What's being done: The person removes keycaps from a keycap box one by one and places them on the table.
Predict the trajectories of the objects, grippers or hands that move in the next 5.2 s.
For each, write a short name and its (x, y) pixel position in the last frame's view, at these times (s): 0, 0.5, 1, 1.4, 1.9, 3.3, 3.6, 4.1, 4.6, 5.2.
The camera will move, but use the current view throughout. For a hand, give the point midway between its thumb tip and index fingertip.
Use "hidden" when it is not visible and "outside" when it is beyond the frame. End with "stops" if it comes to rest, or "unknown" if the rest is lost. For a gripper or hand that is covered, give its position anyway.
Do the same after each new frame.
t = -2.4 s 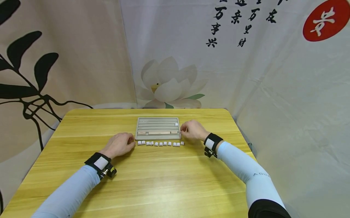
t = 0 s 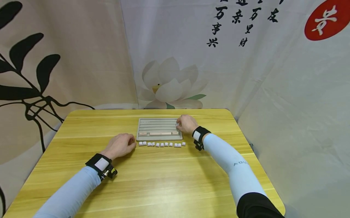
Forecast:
small white keycap: (178, 125) (178, 125) (177, 125) (177, 125) (179, 124) (184, 131) (186, 135) (187, 143) stops
left hand: (132, 143) (132, 143) (132, 143) (132, 143) (133, 143) (134, 141) (134, 139) (134, 136) (136, 134) (140, 132)
right hand: (174, 125) (175, 125) (175, 126) (174, 126) (176, 125) (181, 132) (184, 136) (186, 143) stops

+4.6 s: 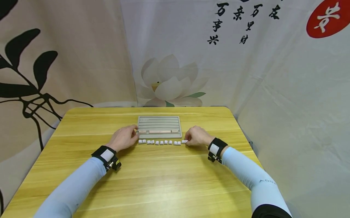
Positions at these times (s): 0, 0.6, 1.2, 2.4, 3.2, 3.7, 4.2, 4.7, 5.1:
short pink keycap: (142, 131) (142, 131) (143, 131) (141, 134) (142, 139) (143, 145) stops
left hand: (136, 132) (140, 131) (140, 132) (139, 135) (140, 141) (140, 146) (139, 149) (137, 146) (134, 141)
right hand: (184, 143) (184, 140) (182, 137) (182, 136) (182, 135) (182, 136) (181, 136) (177, 133) (172, 130)

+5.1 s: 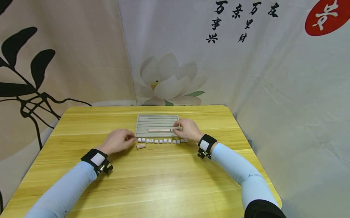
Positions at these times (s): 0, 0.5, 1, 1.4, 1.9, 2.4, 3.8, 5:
long pink spacebar keycap: (159, 130) (159, 130) (159, 130) (157, 129) (157, 129) (157, 127) (156, 136) (156, 144)
left hand: (134, 140) (131, 136) (131, 136) (131, 134) stops
right hand: (172, 129) (165, 129) (161, 131) (161, 130) (161, 130) (161, 129) (161, 138) (161, 146)

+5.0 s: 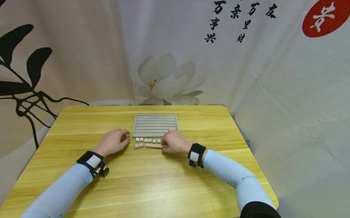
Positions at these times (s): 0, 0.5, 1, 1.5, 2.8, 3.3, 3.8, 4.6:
right hand: (161, 148) (160, 145) (165, 134) (169, 130) (170, 131) (170, 133) (170, 133) (172, 137)

